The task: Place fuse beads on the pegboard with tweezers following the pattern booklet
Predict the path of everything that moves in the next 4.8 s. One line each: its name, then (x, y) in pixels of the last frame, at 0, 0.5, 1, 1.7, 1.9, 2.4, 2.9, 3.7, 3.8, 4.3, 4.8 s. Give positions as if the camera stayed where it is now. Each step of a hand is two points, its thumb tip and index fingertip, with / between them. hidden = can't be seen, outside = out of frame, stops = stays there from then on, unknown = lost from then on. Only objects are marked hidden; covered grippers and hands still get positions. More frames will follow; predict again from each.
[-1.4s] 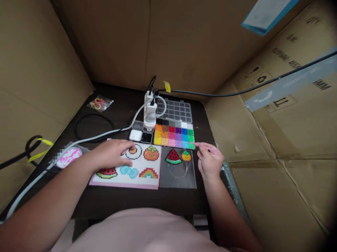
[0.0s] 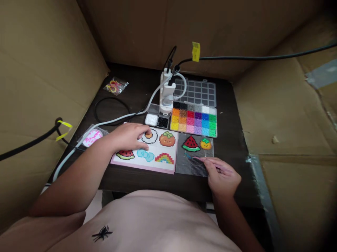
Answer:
pink tweezers: (212, 164) (211, 164) (210, 164) (227, 166) (267, 135) (225, 124) stops
right hand: (205, 160)/(203, 160) (203, 160)/(202, 161) (202, 160)/(201, 161) (218, 159)/(219, 159) (250, 132)/(246, 130) (219, 119)/(218, 120) stops

